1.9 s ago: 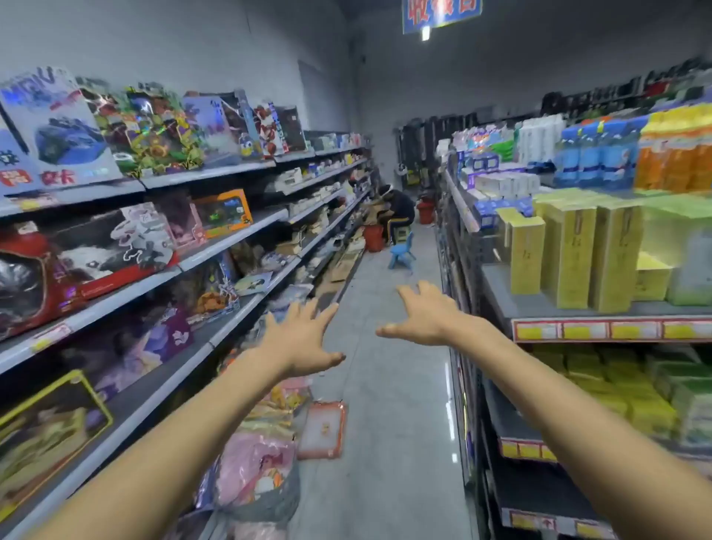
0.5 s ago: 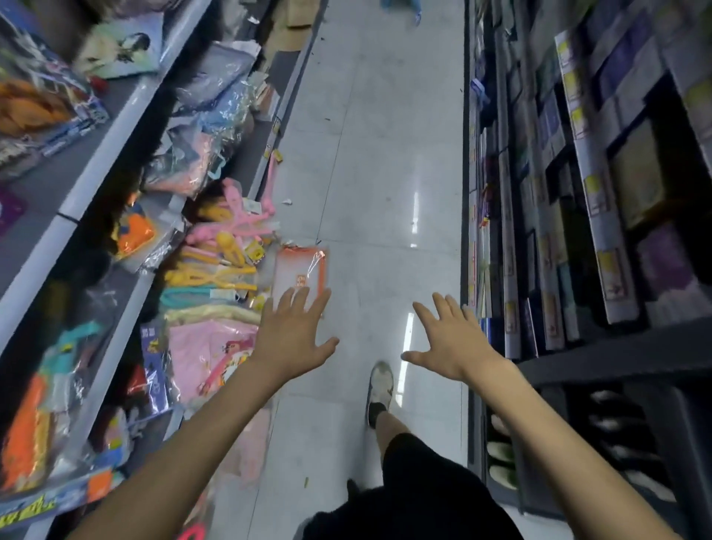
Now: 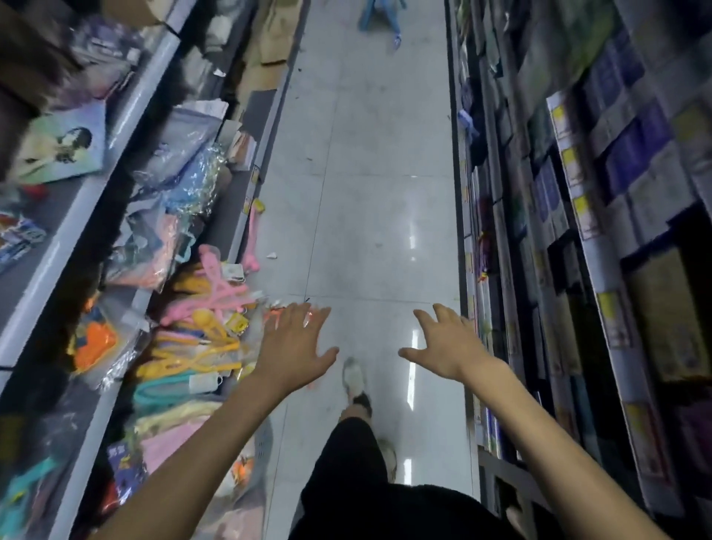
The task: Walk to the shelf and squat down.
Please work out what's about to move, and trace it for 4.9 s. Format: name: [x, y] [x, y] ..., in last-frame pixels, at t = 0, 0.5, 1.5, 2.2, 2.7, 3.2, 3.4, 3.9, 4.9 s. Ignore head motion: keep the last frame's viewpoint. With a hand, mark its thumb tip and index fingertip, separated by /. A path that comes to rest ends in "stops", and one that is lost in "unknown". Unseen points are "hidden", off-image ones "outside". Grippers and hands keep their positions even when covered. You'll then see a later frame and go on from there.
left hand: [337, 347]/[326, 310] [367, 173]/[358, 149] [380, 14]/[374, 4] outside outside outside outside outside outside
right hand: [400, 346]/[418, 308] [416, 175]/[431, 154] [408, 0]/[413, 0] outside outside outside outside outside outside

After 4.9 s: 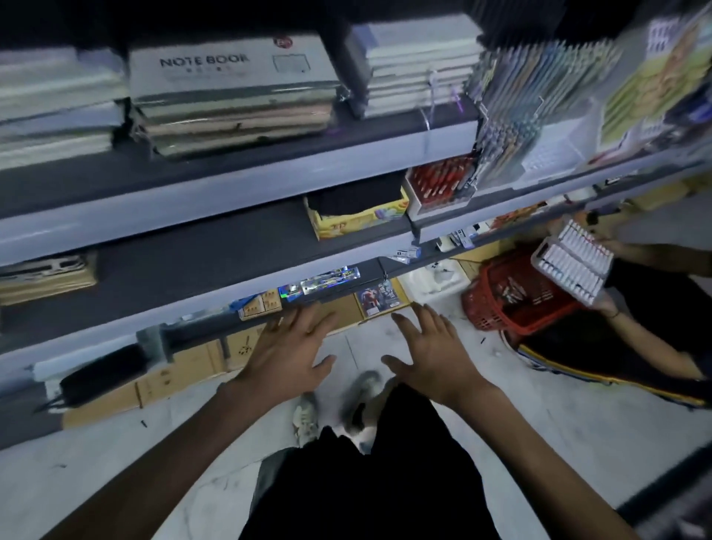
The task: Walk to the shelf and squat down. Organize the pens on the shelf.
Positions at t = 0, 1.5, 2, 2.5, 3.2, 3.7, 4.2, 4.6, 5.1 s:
left hand: [328, 364]/[327, 320] [363, 321]/[355, 310] [367, 330]/[362, 316] [393, 362]/[391, 345] [400, 341]/[393, 317] [408, 291]/[405, 272] [390, 280]/[390, 263] [384, 288]/[384, 273] [341, 299]/[341, 287]
right hand: [384, 354]/[397, 311] [388, 311]/[387, 298] [384, 334]/[380, 318] [413, 357]/[414, 335] [421, 322]/[424, 300] [431, 274]/[430, 266] [400, 261]/[400, 246] [393, 261]/[399, 236] [364, 285]/[361, 268]

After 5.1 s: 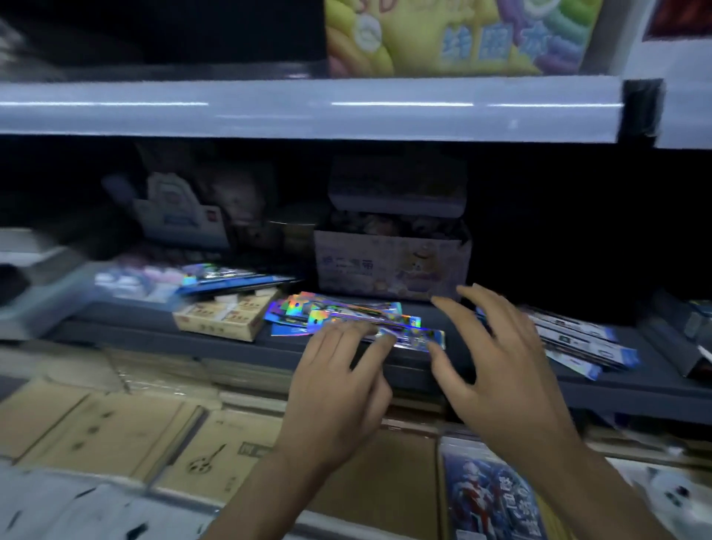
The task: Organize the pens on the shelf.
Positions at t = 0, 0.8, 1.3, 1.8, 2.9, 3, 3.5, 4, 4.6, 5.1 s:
bunch of holographic blue pen packs: [356, 320] [356, 320] [356, 320] [356, 320] [336, 319] [339, 323] [341, 361] [287, 462] [190, 523] outside
few holographic blue pen packs: [234, 281] [233, 277] [244, 270] [243, 218] [329, 318] [330, 324] hidden hidden hidden hidden
left hand: [370, 367]/[381, 338] [168, 343]/[160, 309] [132, 326]/[122, 297] [162, 326]/[161, 292] [281, 374]/[284, 370] [278, 375]/[284, 369] [277, 376]/[303, 362] [294, 432]/[314, 422] [197, 479]/[213, 483] [196, 533]/outside
right hand: [437, 342]/[441, 301] [229, 302]/[228, 262] [239, 289]/[236, 279] [232, 240]/[237, 236] [293, 344]/[321, 304] [297, 352]/[319, 307] [342, 374]/[321, 342] [249, 516]/[265, 402] outside/[206, 473] outside

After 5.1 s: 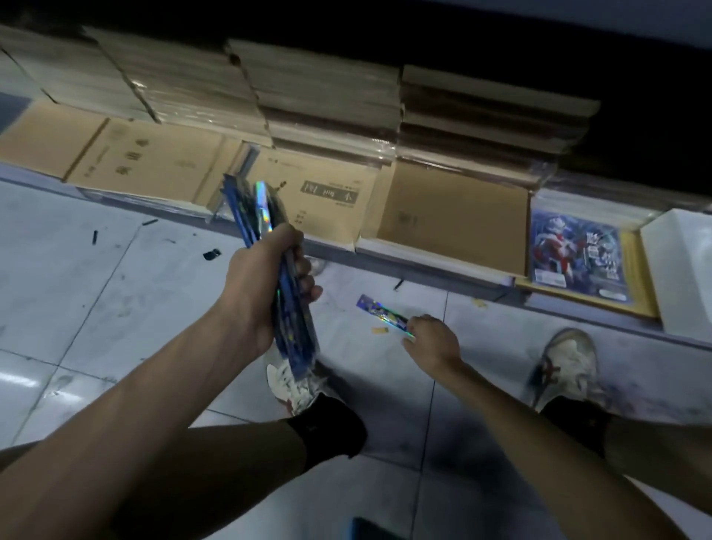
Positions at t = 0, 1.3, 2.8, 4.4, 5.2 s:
bunch of holographic blue pen packs: [278, 278] [425, 193] outside outside outside
left hand: [305, 238]/[296, 254] [499, 119]/[452, 157] outside outside outside
right hand: [406, 338]/[409, 331] [462, 207]/[466, 203] outside outside outside

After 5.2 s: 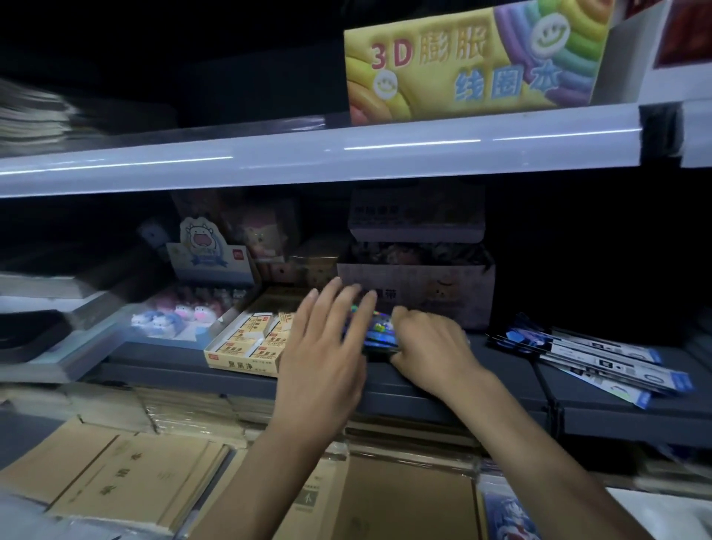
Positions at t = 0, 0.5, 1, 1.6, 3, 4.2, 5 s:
bunch of holographic blue pen packs: [376, 332] [382, 335] [389, 337] [390, 340] [379, 342] stops
bunch of white and blue pen refill packs: [595, 362] [595, 362] [595, 362] [595, 362] [595, 362] [542, 388] [601, 366]
left hand: [357, 356]/[363, 296] [352, 337]/[357, 331] [349, 336]/[362, 320] [386, 362]/[375, 316] [440, 381]/[425, 370] [559, 399]/[569, 417] [689, 414]/[644, 424]
right hand: [393, 344]/[398, 321] [376, 349]/[387, 331] [398, 359]/[390, 320] [404, 360]/[406, 318] [468, 375]/[468, 346] [621, 469]/[582, 380] [710, 464]/[682, 422]

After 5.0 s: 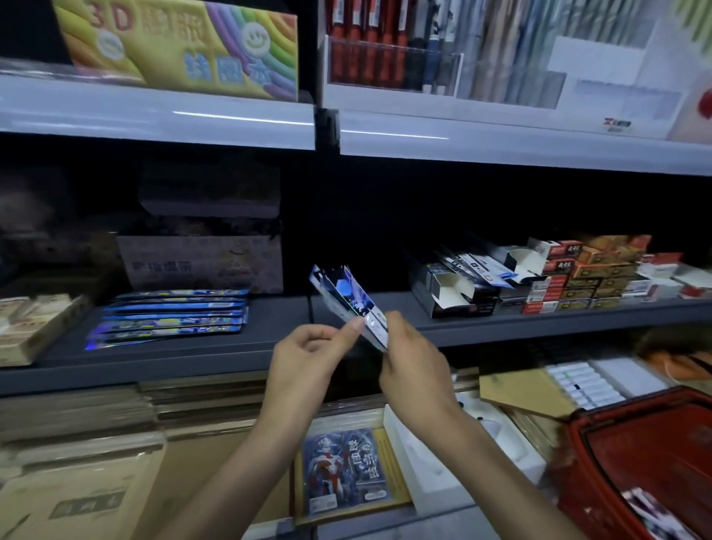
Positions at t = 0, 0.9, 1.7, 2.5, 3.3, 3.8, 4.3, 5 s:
bunch of white and blue pen refill packs: [356, 308] [334, 314] [350, 335] [386, 347] [344, 326] [330, 340] [352, 283] [352, 235]
few white and blue pen refill packs: [481, 268] [481, 268] [468, 265] [474, 262] [370, 297] hidden hidden hidden
left hand: [359, 320]/[350, 336] [373, 305]/[387, 314] [381, 312]/[370, 319] [426, 314]/[412, 321] [370, 294]/[393, 304] [355, 325]/[371, 325] [366, 308]/[369, 297] [361, 262]/[361, 256]
right hand: [394, 356]/[382, 333] [375, 320]/[365, 302] [490, 294]/[475, 265] [524, 297]/[498, 267] [394, 341]/[373, 322] [391, 399]/[335, 348] [323, 304]/[350, 275] [323, 259]/[334, 247]

